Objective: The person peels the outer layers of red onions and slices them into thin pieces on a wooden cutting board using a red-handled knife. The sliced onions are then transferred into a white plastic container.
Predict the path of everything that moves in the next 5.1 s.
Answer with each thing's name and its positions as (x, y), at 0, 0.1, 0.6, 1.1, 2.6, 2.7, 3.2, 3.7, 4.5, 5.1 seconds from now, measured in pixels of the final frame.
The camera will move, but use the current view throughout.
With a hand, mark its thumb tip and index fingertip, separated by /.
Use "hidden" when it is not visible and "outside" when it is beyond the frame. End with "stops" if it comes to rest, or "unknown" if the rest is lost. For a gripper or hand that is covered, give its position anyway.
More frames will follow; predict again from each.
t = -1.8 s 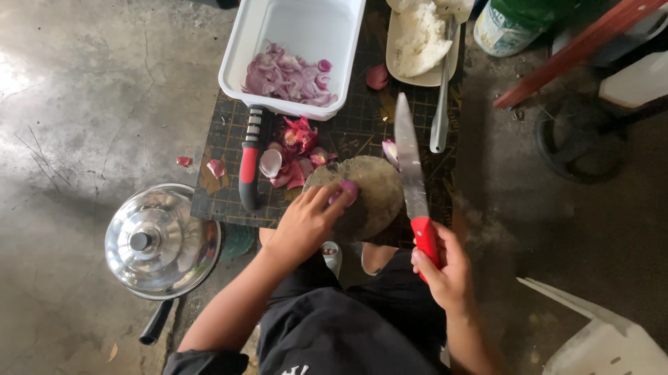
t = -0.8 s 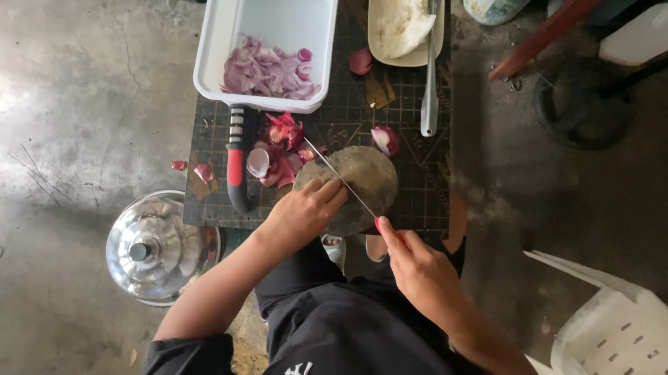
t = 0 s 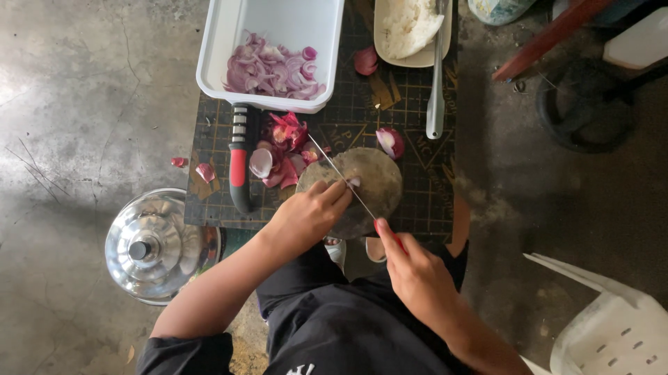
right hand: (393, 250)/(379, 222) (393, 256)/(383, 225) (390, 257)/(378, 225) (383, 249)/(376, 222) (380, 254)/(370, 226) (382, 258)/(373, 229) (379, 258)/(371, 229) (377, 253)/(370, 228) (378, 267)/(370, 236) (376, 264)/(367, 235)

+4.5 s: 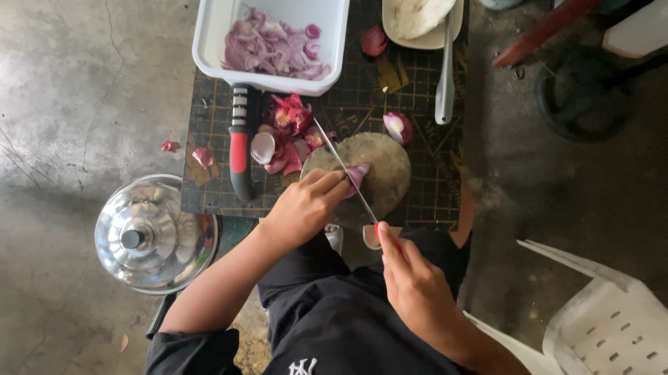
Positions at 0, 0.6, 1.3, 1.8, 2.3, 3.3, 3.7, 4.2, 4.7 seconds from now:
left hand: (337, 198)/(357, 174) (341, 195)/(352, 188) (335, 195)/(351, 188) stops
right hand: (388, 258)/(381, 226) (385, 254)/(378, 224) (377, 245)/(369, 216) (380, 251)/(371, 220) (385, 266)/(378, 233) (384, 267)/(377, 234) (376, 250)/(367, 217) (382, 270)/(377, 235) (375, 251)/(368, 220)

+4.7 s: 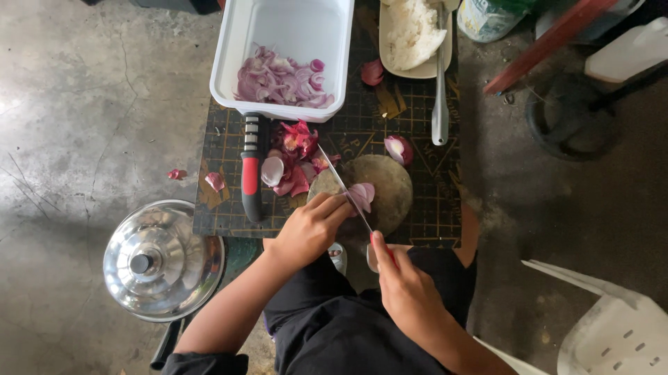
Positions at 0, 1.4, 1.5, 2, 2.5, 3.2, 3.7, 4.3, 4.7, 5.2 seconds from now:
red-handled knife: (362, 216) (359, 216) (357, 214) (367, 229) (368, 228) (358, 217) (366, 226) (359, 220) (364, 224) (368, 234)
right hand: (383, 266)/(375, 236) (379, 267)/(370, 236) (376, 264)/(369, 233) (390, 286)/(383, 252) (390, 290)/(384, 254) (378, 268)/(370, 236) (387, 284)/(383, 251) (381, 271)/(371, 240) (385, 281)/(379, 249) (390, 294)/(383, 260)

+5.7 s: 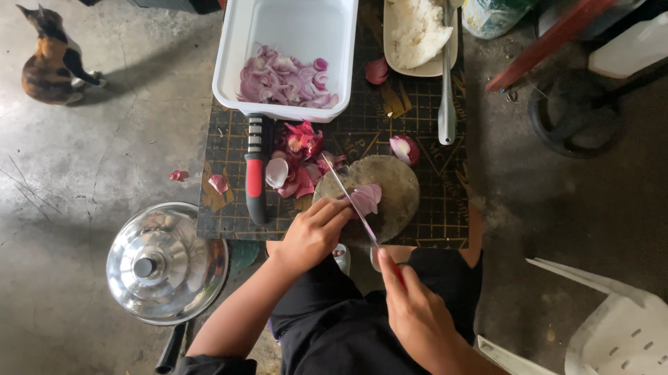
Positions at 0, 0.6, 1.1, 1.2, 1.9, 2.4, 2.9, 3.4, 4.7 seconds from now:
left hand: (339, 216)/(354, 210) (351, 222)/(361, 209) (345, 226)/(357, 217) (343, 227)/(355, 219) (350, 224)/(349, 225) (348, 226)/(352, 223) (350, 223)/(355, 217) (351, 220)/(352, 219) (344, 224)/(350, 218)
right hand: (393, 285)/(382, 253) (399, 273)/(391, 241) (404, 278)/(395, 247) (403, 277)/(393, 247) (406, 282)/(394, 252) (404, 283)/(391, 252) (402, 282)/(389, 253) (404, 286)/(393, 258) (403, 281)/(391, 252)

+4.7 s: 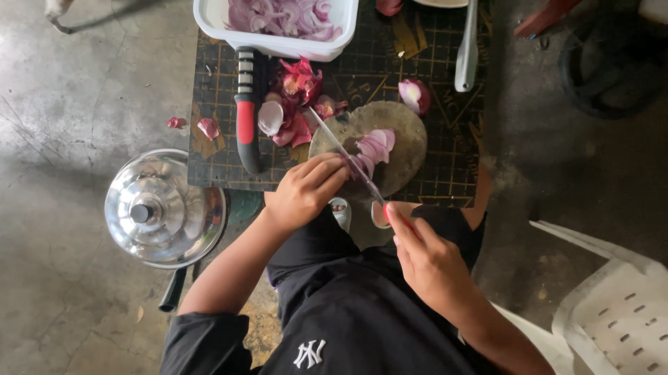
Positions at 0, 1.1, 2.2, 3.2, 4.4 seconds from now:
red-handled knife: (369, 183) (293, 13) outside (437, 166) (394, 193)
left hand: (340, 176)/(346, 169) (309, 33)/(326, 27) outside (330, 129)/(330, 99) (395, 159)/(375, 161)
right hand: (399, 237)/(389, 207) (347, 74)/(329, 63) (315, 23)/(306, 15) (464, 211)/(464, 178) (426, 230)/(418, 196)

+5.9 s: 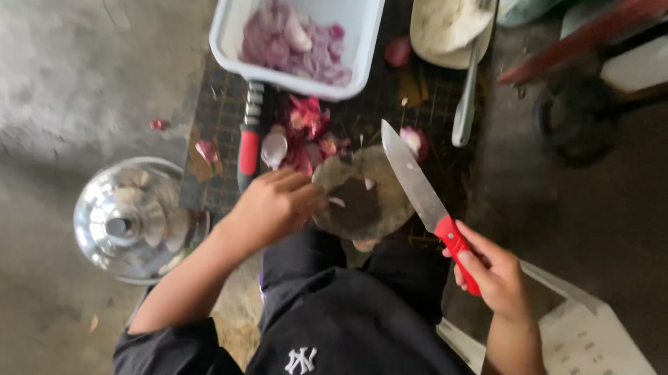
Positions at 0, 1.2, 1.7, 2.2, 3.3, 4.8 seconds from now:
red-handled knife: (430, 208) (372, 249) (380, 243) (437, 103) (482, 223) (393, 237)
red onion half with skin: (414, 143) (414, 143) (414, 143) (414, 143) (421, 101) (387, 224)
left hand: (325, 202)/(315, 198) (325, 213)/(317, 199) (333, 210)/(345, 199) (310, 51)/(313, 42) (428, 111)/(419, 111) (377, 209)/(388, 196)
right hand: (463, 254)/(459, 222) (410, 284)/(400, 255) (418, 279)/(409, 248) (467, 153)/(468, 114) (476, 276)/(491, 251) (409, 222)/(406, 213)

